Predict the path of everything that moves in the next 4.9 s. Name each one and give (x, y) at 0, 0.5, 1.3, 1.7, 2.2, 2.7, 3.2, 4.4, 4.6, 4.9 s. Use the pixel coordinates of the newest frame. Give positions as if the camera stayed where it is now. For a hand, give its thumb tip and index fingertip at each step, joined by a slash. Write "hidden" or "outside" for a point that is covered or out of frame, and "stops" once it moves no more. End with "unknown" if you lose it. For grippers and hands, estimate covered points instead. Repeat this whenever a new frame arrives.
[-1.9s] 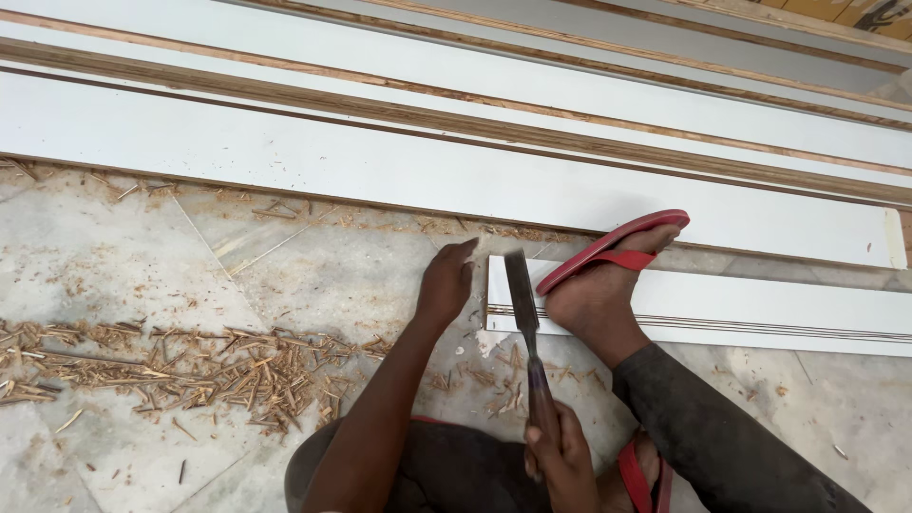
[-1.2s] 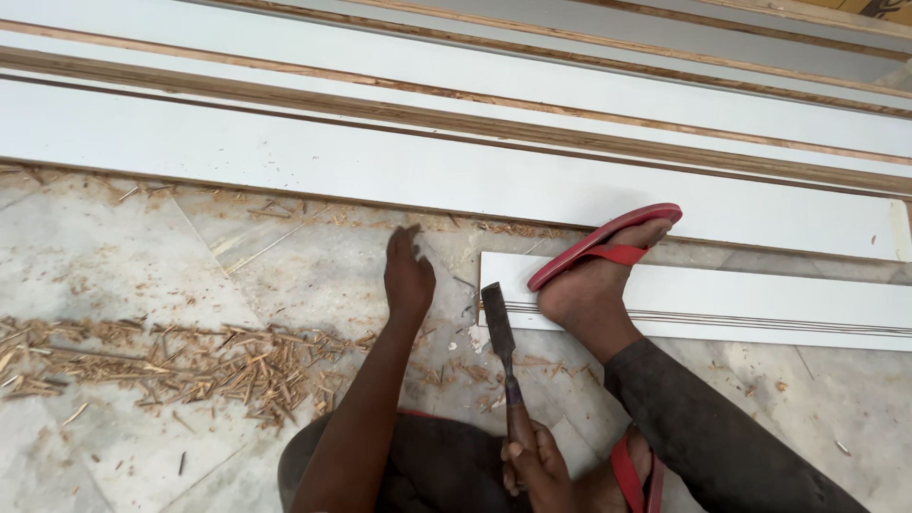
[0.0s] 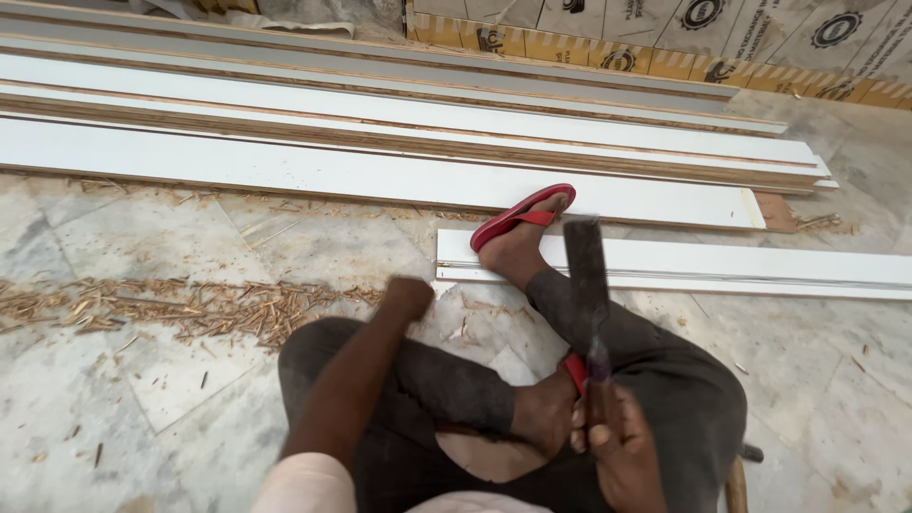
wide flat chisel with dark brown wooden handle: (597, 342) (579, 285) (760, 364) (758, 458) (253, 273) (120, 476) (100, 468) hidden hidden hidden
narrow green chisel with frayed wooden butt: hidden hidden outside outside outside outside outside outside outside (700, 511)
left hand: (417, 303)/(419, 302) (479, 310)/(514, 275) (675, 369)/(713, 353) (626, 404)/(626, 373) (256, 279)/(244, 265) (134, 448)/(119, 450) (137, 415)/(98, 421) (809, 504)/(806, 489) outside/(705, 504) (696, 487)/(701, 491)
right hand: (601, 414)/(591, 382) (603, 371)/(582, 338) (773, 431)/(797, 423) (753, 499)/(749, 491) (511, 375)/(512, 342) (380, 364)/(376, 344) (256, 405)/(243, 383) (804, 506)/(808, 499) outside (673, 509)/(683, 503)

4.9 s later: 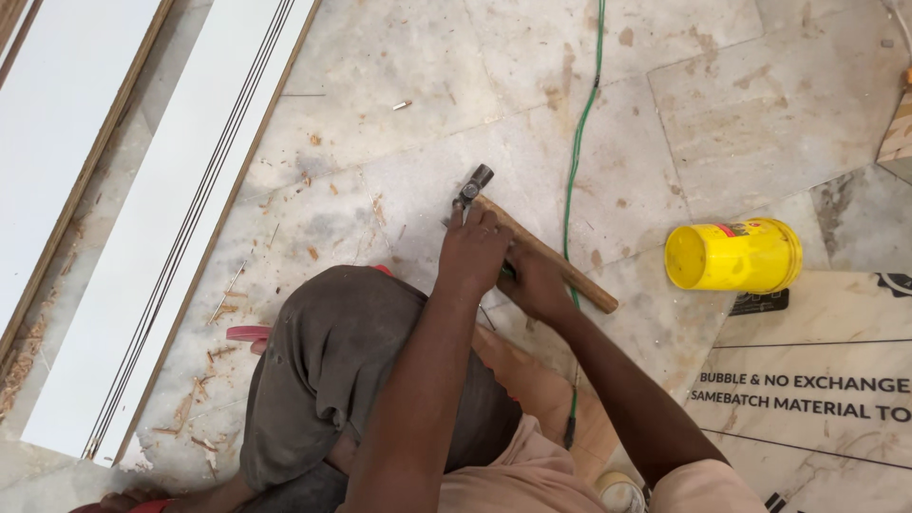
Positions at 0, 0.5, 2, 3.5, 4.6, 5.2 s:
ball-peen hammer with wooden handle: (536, 247) (536, 247) (210, 439) (202, 453) outside outside
narrow green chisel with frayed wooden butt: (507, 268) (482, 174) (26, 459) (43, 450) (47, 448) (46, 439)
left hand: (493, 244)/(499, 239) (477, 178)/(468, 177) (57, 413)/(70, 396) (97, 412)/(71, 424) (94, 410)/(80, 417) (95, 404)/(83, 410)
right hand: (499, 275)/(500, 259) (523, 200)/(526, 187) (218, 379)/(231, 376) (241, 407)/(250, 396) (181, 451)/(189, 422) (182, 344)/(180, 321)

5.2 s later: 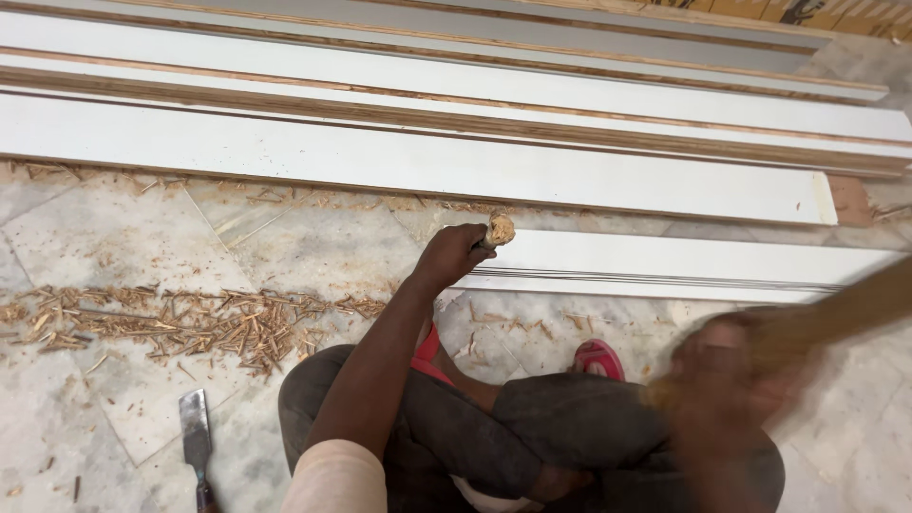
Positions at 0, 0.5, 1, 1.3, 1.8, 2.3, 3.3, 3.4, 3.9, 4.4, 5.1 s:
ball-peen hammer with wooden handle: (834, 316) (751, 260) (642, 325) (642, 333) (682, 332) (661, 339) (588, 372) (587, 371) (689, 306) (612, 321) (568, 338)
narrow green chisel with frayed wooden butt: (482, 242) (485, 250) (495, 254) (494, 256) (498, 257) (501, 259) (469, 234) (467, 237) (471, 244) (481, 247) (477, 257)
left hand: (492, 253)/(482, 246) (494, 259)/(484, 252) (501, 269)/(490, 259) (501, 271)/(491, 260) (505, 270)/(494, 262) (506, 273)/(497, 264) (482, 248)/(472, 240) (482, 251)/(470, 244) (481, 255)/(469, 247) (486, 264)/(477, 252) (478, 272)/(471, 260)
right hand: (664, 348)/(671, 337) (638, 352)/(650, 343) (582, 373)/(588, 370) (601, 374)/(605, 373) (607, 374)/(614, 372) (592, 371)/(596, 370) (563, 389)/(566, 390) (561, 390)/(565, 389) (592, 376)/(606, 370) (563, 364)/(566, 359) (549, 360)/(551, 358)

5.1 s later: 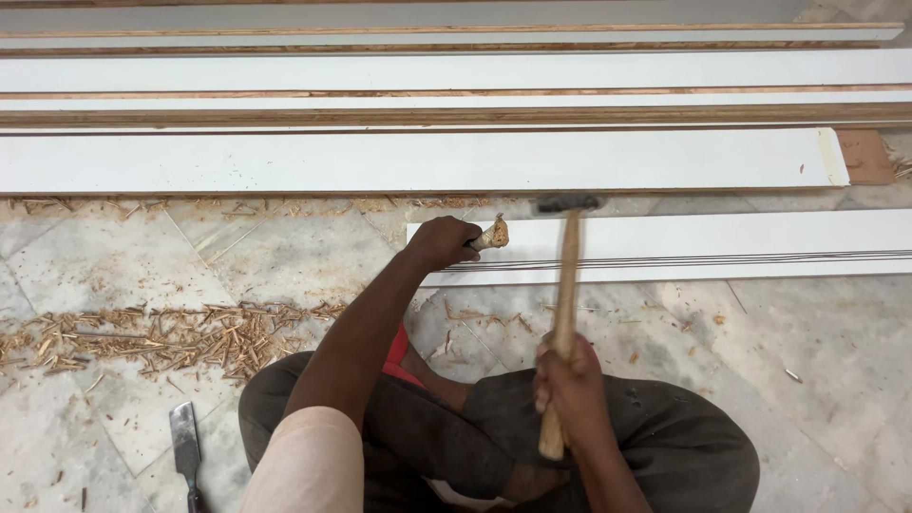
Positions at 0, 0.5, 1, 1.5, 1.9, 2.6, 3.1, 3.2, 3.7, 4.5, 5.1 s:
ball-peen hammer with wooden handle: (564, 323) (579, 317) (605, 312) (596, 318) (544, 331) (551, 329) (549, 328) (549, 328) (548, 326) stops
narrow green chisel with frayed wooden butt: (475, 244) (471, 244) (470, 248) (467, 249) (422, 239) (420, 235) (423, 239) (424, 238) (427, 239) (420, 239) (431, 240)
left hand: (477, 259)/(469, 248) (474, 262)/(467, 249) (471, 263)/(463, 250) (467, 265)/(460, 253) (426, 255)/(420, 244) (435, 245)/(426, 232) (442, 247)/(427, 239) (443, 247)/(430, 237) (443, 249)/(436, 235) (436, 247)/(426, 234) (445, 250)/(432, 240)
right hand: (543, 348)/(547, 346) (548, 347)/(553, 345) (557, 348)/(562, 344) (546, 350)/(552, 346) (524, 361)/(526, 354) (530, 348)/(535, 348) (528, 348)/(533, 348) (527, 348)/(532, 348) (526, 347)/(533, 347) (523, 351)/(527, 350) (521, 349)/(525, 347)

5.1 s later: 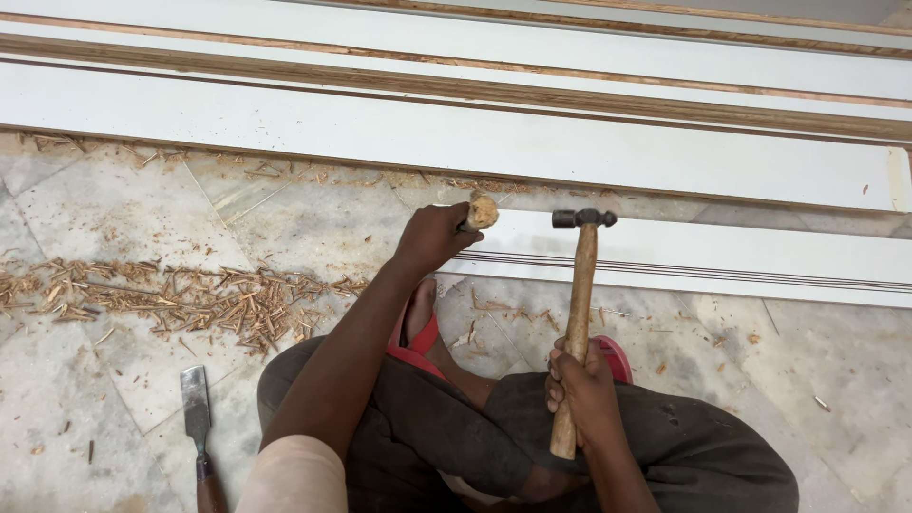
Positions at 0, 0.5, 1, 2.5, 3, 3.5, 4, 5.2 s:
ball-peen hammer with wooden handle: (577, 329) (574, 323) (601, 313) (592, 321) (587, 321) (564, 326) (584, 325) (600, 317)
narrow green chisel with frayed wooden butt: (467, 225) (490, 228) (497, 231) (495, 235) (496, 234) (494, 237) (492, 238) (475, 219)
left hand: (482, 237)/(469, 225) (499, 239)/(490, 227) (500, 244)/(491, 233) (497, 250)/(490, 239) (497, 252)/(490, 241) (497, 251)/(489, 240) (494, 252)/(487, 241) (491, 233)/(486, 215)
right hand: (554, 351)/(558, 348) (556, 358)/(560, 349) (567, 353)/(572, 343) (562, 354)/(568, 345) (555, 353)/(562, 348) (547, 360)/(550, 349) (560, 355)/(566, 347) (574, 345)/(580, 337)

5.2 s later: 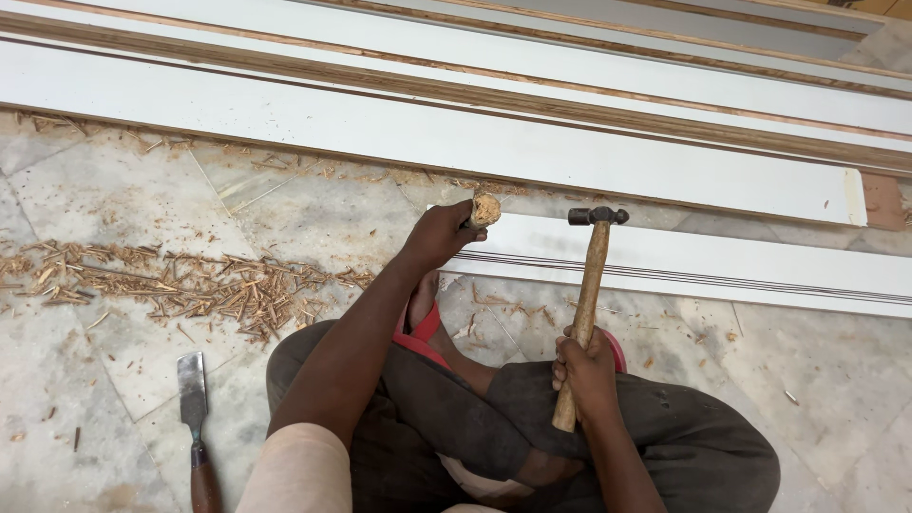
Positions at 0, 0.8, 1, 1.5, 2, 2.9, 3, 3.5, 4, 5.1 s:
ball-peen hammer with wooden handle: (584, 313) (579, 313) (579, 312) (563, 316) (552, 325) (689, 302) (616, 311) (550, 345) (583, 339) (546, 335)
narrow green chisel with frayed wooden butt: (469, 222) (471, 224) (472, 224) (471, 224) (473, 220) (499, 233) (502, 232) (485, 249) (454, 210) (455, 213)
left hand: (484, 235)/(479, 219) (485, 234)/(479, 221) (485, 235)/(478, 221) (488, 237)/(483, 222) (485, 232)/(482, 218) (498, 245)/(495, 236) (500, 247)/(497, 237) (476, 253)/(477, 250) (468, 220)/(464, 207) (467, 227)/(465, 216)
right hand: (561, 339)/(566, 333) (556, 338)/(562, 332) (556, 342)/(561, 331) (554, 349)/(562, 341) (556, 352)/(568, 344) (612, 362)/(621, 356) (569, 360)/(577, 358) (541, 367)/(542, 364) (560, 357)/(563, 355) (529, 367)/(532, 363)

